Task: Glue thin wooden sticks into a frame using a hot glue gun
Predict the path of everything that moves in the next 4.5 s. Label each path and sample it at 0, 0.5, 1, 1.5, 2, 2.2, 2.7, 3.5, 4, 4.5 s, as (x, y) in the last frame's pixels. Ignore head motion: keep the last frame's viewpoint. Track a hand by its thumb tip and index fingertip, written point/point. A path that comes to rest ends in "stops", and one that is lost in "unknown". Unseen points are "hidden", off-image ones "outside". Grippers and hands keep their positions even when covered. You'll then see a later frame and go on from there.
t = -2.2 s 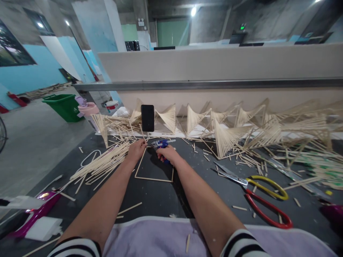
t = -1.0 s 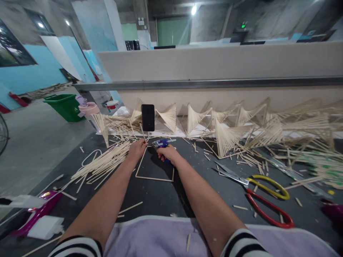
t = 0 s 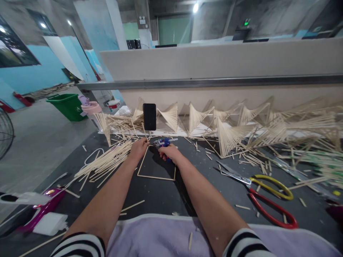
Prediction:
blue hot glue gun: (163, 143) (163, 143) (164, 143) (164, 143) (164, 143) (164, 143) (164, 142) (165, 135) (176, 139) (212, 167)
left hand: (149, 143)/(148, 143) (149, 143)/(148, 143) (149, 143)/(149, 143) (149, 143)/(149, 143) (149, 143)/(149, 143) (149, 144)/(149, 143) (149, 142)/(149, 143) (146, 136)/(146, 138) (125, 154)/(123, 156) (117, 192)/(119, 190)
right hand: (159, 151)/(160, 153) (159, 150)/(160, 153) (159, 151)/(160, 153) (159, 151)/(160, 153) (159, 151)/(161, 153) (159, 151)/(160, 153) (160, 150)/(161, 152) (157, 141)/(158, 146) (168, 144)/(169, 149) (201, 167)/(200, 172)

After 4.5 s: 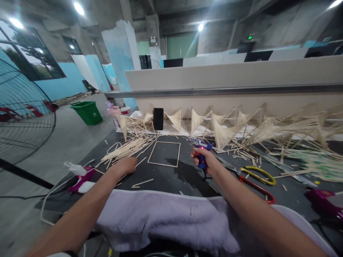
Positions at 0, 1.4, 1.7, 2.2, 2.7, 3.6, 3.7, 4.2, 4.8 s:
blue hot glue gun: (203, 149) (198, 153) (194, 157) (200, 154) (202, 153) (201, 154) stops
thin wooden stick: (134, 168) (159, 173) (169, 180) (171, 177) (175, 176) (174, 177) (169, 175) hidden hidden
left hand: (134, 169)/(135, 168) (164, 161)/(167, 162) (173, 171)/(176, 173) (172, 174)/(177, 174) (168, 181)/(172, 179) (165, 181)/(168, 181) (160, 179)/(164, 178) (121, 158)/(122, 157) (122, 156)/(124, 156)
right hand: (195, 149)/(195, 153) (191, 155)/(192, 156) (185, 161)/(185, 158) (191, 156)/(193, 154) (195, 155)/(196, 153) (192, 156)/(193, 154) stops

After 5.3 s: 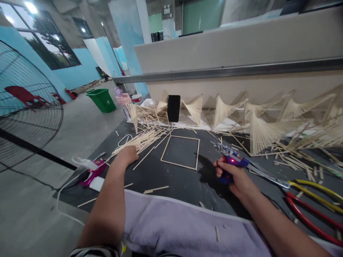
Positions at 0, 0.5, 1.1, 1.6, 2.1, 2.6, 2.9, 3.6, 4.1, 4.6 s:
blue hot glue gun: (233, 161) (234, 161) (234, 160) (224, 162) (220, 166) (219, 166) stops
thin wooden stick: hidden hidden (186, 158) (185, 167) (180, 166) stops
left hand: (135, 156)/(135, 156) (135, 153)/(137, 151) (174, 160)/(174, 161) (172, 164)/(171, 164) (162, 165)/(158, 165) (163, 164)/(161, 165) stops
right hand: (219, 163)/(220, 161) (221, 162)/(221, 161) (222, 162)/(221, 160) (213, 166)/(213, 166) (209, 172)/(208, 170) (209, 173)/(208, 170) (208, 173)/(207, 170) stops

